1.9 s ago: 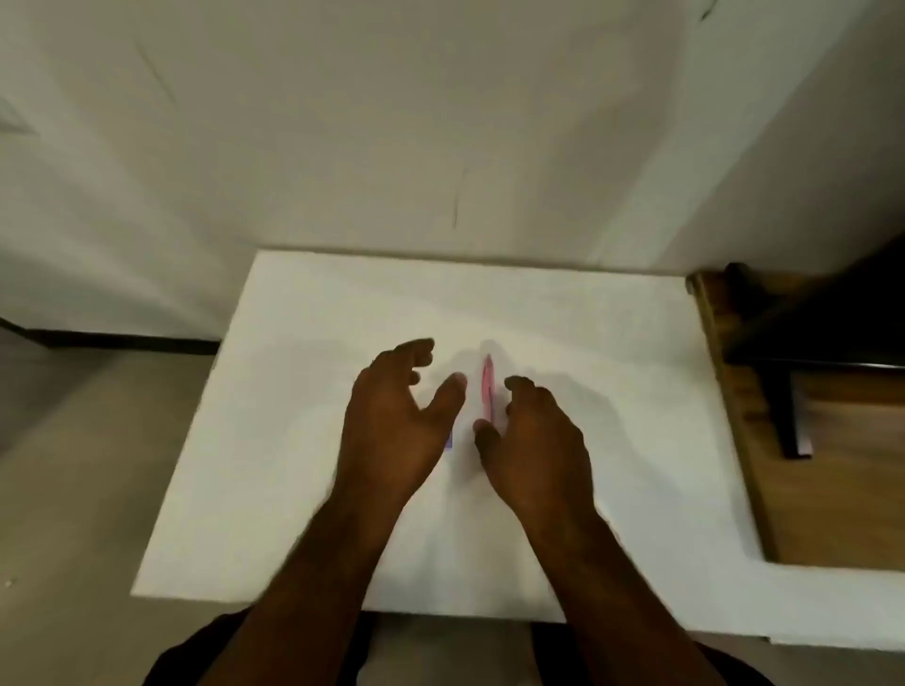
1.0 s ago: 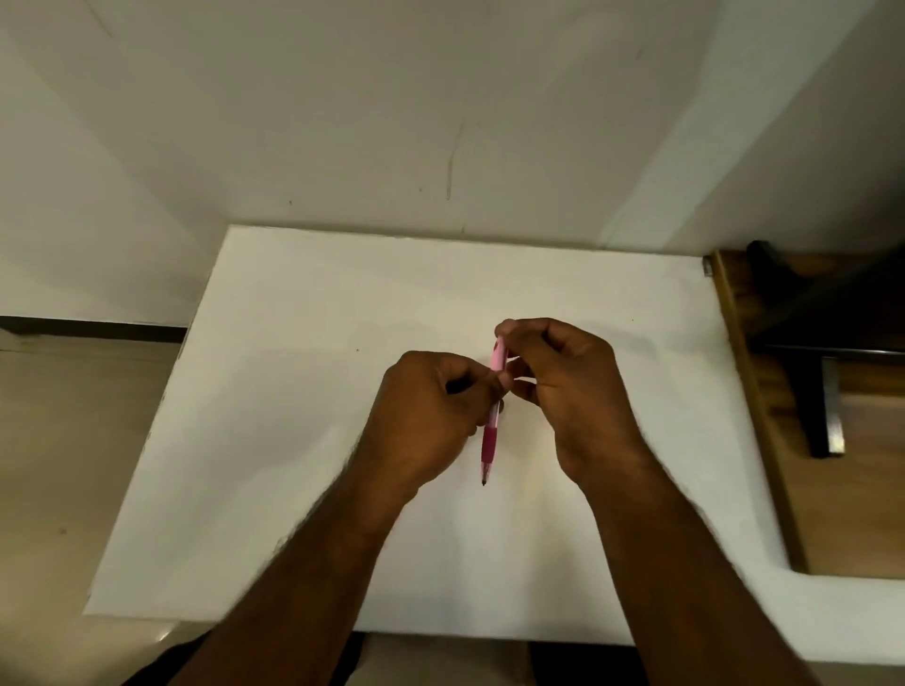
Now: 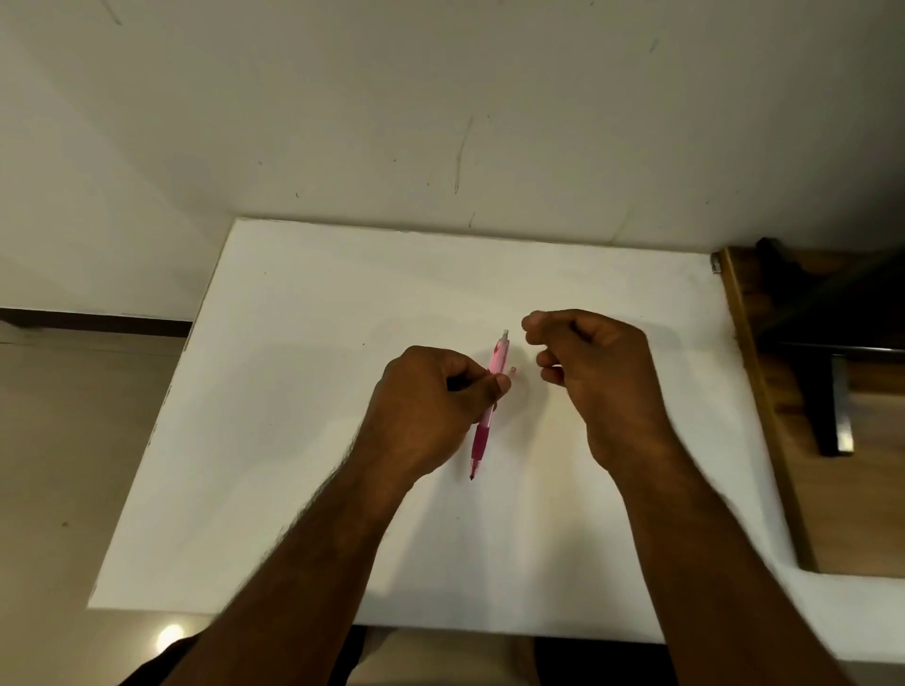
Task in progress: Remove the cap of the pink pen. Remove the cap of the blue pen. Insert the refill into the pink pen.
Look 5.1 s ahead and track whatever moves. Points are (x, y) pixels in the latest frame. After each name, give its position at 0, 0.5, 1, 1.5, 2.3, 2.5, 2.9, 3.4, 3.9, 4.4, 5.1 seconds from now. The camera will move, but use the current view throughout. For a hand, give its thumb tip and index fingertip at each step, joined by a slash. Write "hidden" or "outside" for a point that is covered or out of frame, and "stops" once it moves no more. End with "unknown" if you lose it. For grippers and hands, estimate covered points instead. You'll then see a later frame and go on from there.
pink mechanical pencil: (488, 407) (497, 424) (490, 415) (495, 423) stops
blue lead refill case: (447, 428) (447, 428) (447, 428) (447, 428) (411, 362) (407, 357) (421, 359) (425, 364) (433, 381) hidden hidden
small orange cap: hidden hidden hidden (446, 372) (474, 356) (433, 416) stops
tiny pencil eraser plug: (505, 334) hidden hidden hidden hidden (535, 373) stops
thin black pencil lead: hidden hidden hidden hidden hidden hidden hidden hidden (526, 337) (516, 347) (556, 313)
left hand: (510, 367)/(497, 400) (517, 385)/(502, 418) (508, 374)/(494, 408) (465, 376)/(423, 389) (432, 362)/(419, 359) (427, 359)/(418, 351) (446, 367)/(442, 357) (444, 373)/(443, 360) (457, 375)/(440, 361) (504, 330)/(499, 356) (517, 385)/(463, 395)
right hand: (538, 318)/(529, 322) (549, 324)/(542, 335) (521, 363)/(525, 374) (470, 425)/(501, 405) (480, 357)/(484, 347) (436, 404)/(434, 405) (481, 348)/(468, 343) (481, 366)/(470, 353) (561, 347)/(531, 322) (539, 333)/(532, 300) (558, 310)/(551, 317)

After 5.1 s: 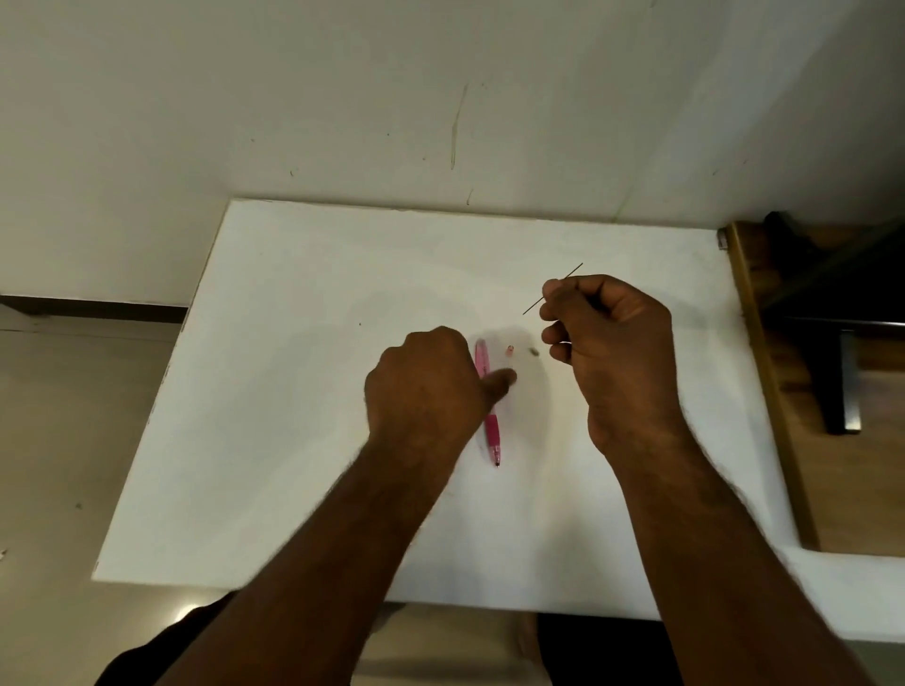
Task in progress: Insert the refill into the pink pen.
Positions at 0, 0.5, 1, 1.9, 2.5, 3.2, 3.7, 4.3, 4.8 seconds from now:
pink mechanical pencil: (489, 403) (480, 316) (467, 316) (459, 312) (460, 321) stops
small translucent pink cap: (509, 349) (509, 349) (509, 349) (509, 349) (509, 349) (509, 349) (509, 349) (518, 300) (520, 298)
tiny pencil eraser plug: (533, 351) (533, 351) (533, 351) (533, 351) (527, 330) (520, 300) (512, 299) stops
thin black pencil lead: (553, 289) (563, 267) (557, 265) hidden hidden hidden hidden hidden hidden
left hand: (514, 364)/(461, 375) (491, 325)/(465, 330) (478, 325)/(457, 320) (463, 318)/(451, 318) (467, 328)/(454, 325) (471, 328)/(458, 326) (454, 322)/(451, 324) (457, 329)/(448, 329) (459, 330)/(452, 332)
right hand: (554, 285)/(547, 292) (563, 265)/(555, 273) (556, 263)/(548, 267) (566, 324)/(556, 315) (534, 318)/(530, 315) (533, 299)/(525, 299) (529, 305)/(521, 294) (528, 310)/(528, 291) (533, 299)/(538, 283)

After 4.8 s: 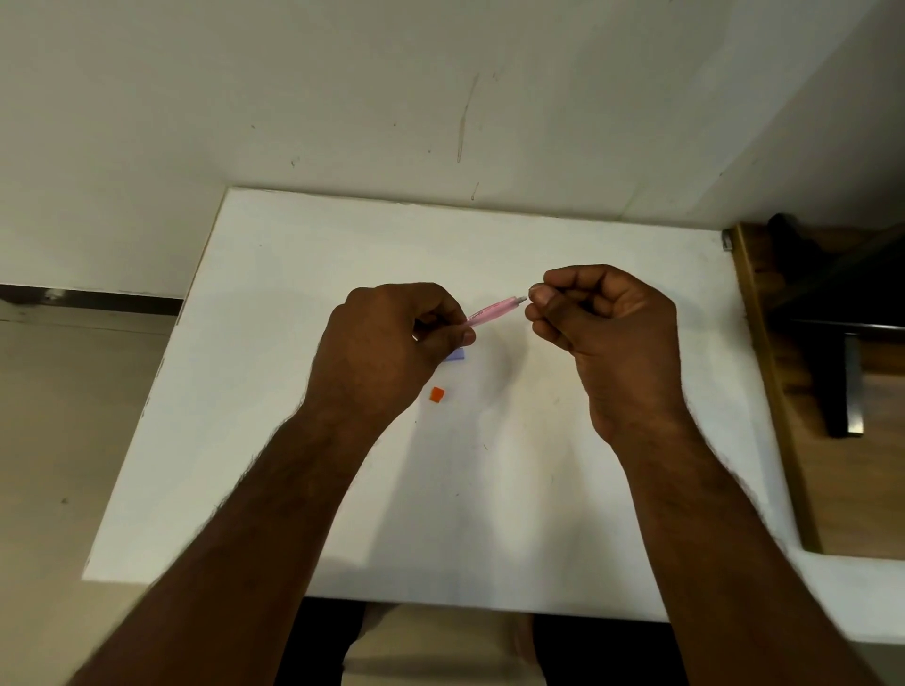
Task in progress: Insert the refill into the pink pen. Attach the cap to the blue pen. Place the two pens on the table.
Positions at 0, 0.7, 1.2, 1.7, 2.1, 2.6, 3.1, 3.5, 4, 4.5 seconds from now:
pink mechanical pencil: (467, 322) (469, 328) (522, 348) (524, 369) (525, 385) (525, 385) (525, 385) (525, 385) (548, 319) (573, 306)
blue lead refill case: (452, 355) (452, 355) (452, 355) (452, 355) (442, 353) (454, 335) (459, 326) (460, 350) (468, 356) hidden
small orange cap: (437, 395) (437, 395) (437, 395) (437, 395) (468, 361) (509, 317) (496, 320) (482, 339) (483, 348) (485, 348)
small translucent pink cap: (530, 296) (519, 302) (532, 275) (523, 299) (517, 316) hidden hidden hidden (590, 255) (628, 255)
left hand: (467, 327)/(459, 328) (471, 328)/(464, 334) (462, 315)/(465, 332) (424, 326)/(427, 321) (445, 346)/(430, 331) (465, 347)/(454, 339) (472, 337)/(467, 328) (469, 356)/(458, 351) (478, 354)/(449, 342) (488, 337)/(459, 337)
right hand: (542, 297)/(549, 280) (526, 310)/(528, 294) (512, 311)/(542, 302) (466, 346)/(481, 345) (438, 383)/(447, 381) (514, 318)/(520, 298) (506, 318)/(505, 302) (518, 331)/(508, 304) (552, 301)/(535, 291) (628, 250)/(582, 298)

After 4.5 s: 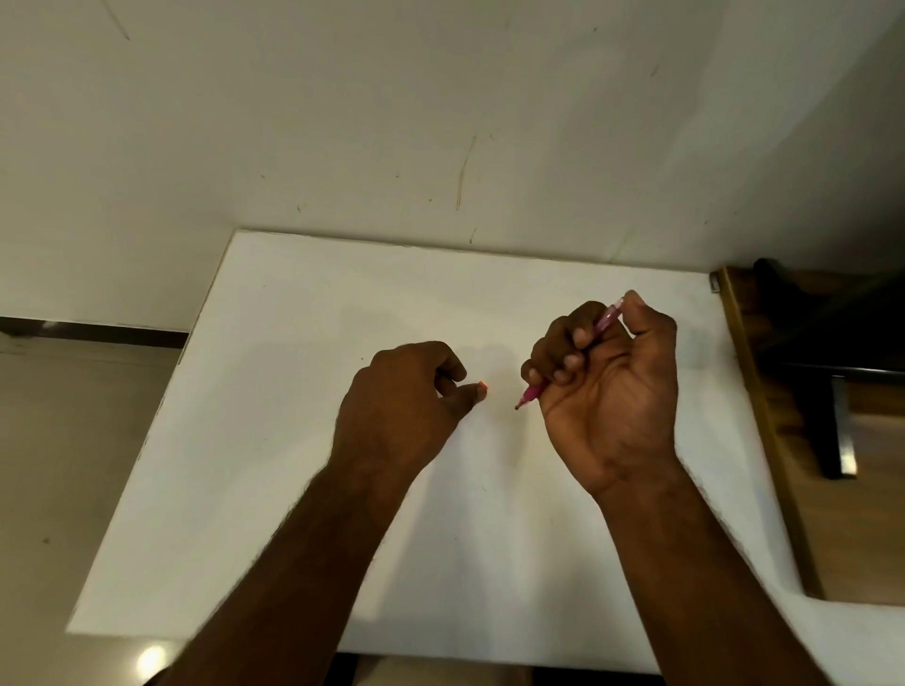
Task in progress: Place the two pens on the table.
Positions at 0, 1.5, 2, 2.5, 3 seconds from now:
pink mechanical pencil: (568, 354) (557, 355) (561, 356) (531, 382) (515, 418)
blue lead refill case: hidden (469, 395) (467, 393) (465, 400) (464, 419)
small orange cap: (482, 389) (481, 387) (480, 387) (480, 387) (461, 381)
small translucent pink cap: (619, 303) (598, 306) (608, 309) (548, 314) (516, 354)
left hand: (486, 378)/(457, 377) (488, 386)/(463, 381) (489, 390)/(465, 385) (464, 393)/(447, 381) (464, 406)/(455, 377)
right hand: (619, 298)/(577, 344) (596, 301)/(556, 345) (605, 305)/(559, 348) (531, 345)/(530, 343) (510, 377)/(525, 369)

